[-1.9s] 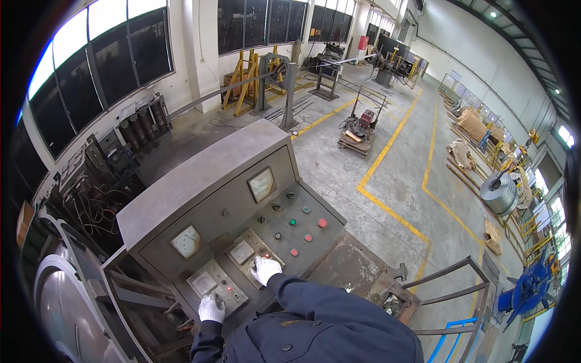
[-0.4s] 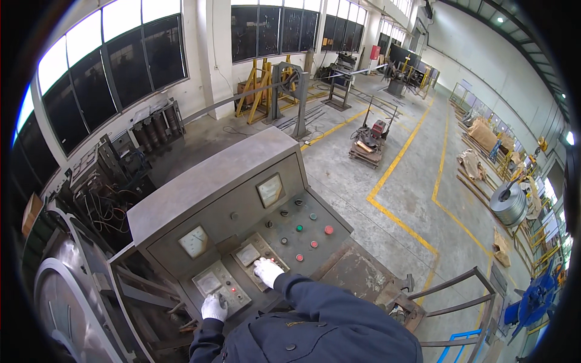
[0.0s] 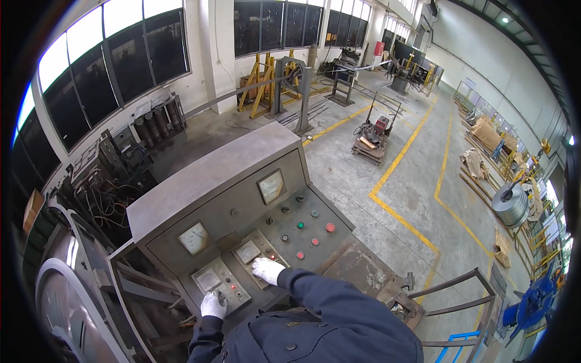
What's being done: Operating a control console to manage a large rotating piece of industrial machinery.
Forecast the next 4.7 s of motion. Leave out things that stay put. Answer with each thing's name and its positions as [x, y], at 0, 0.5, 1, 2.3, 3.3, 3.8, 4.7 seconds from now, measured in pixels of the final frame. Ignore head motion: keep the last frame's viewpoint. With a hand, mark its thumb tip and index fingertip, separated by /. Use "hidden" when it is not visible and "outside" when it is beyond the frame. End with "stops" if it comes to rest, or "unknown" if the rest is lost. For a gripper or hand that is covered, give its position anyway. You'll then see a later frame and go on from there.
black rotary knob on beige control module: [257, 264] [259, 265] [270, 262] stops
right hand: [258, 275]/[256, 273] [261, 270]/[261, 267] [268, 266]/[268, 258] stops

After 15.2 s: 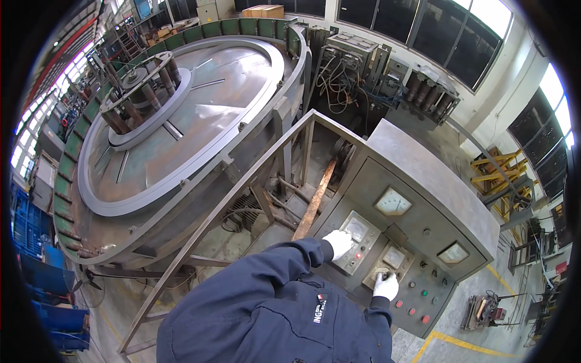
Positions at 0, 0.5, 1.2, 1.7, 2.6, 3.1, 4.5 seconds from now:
black rotary knob on gray control module: [349, 245] [337, 242] [343, 248] [348, 246] [346, 249] [337, 245] [347, 248]
left hand: [346, 248]/[346, 245] [337, 247]/[336, 245] [343, 249]/[339, 245] [347, 249]/[344, 245] [343, 249]/[340, 246] [341, 248]/[335, 237] [347, 250]/[341, 247]

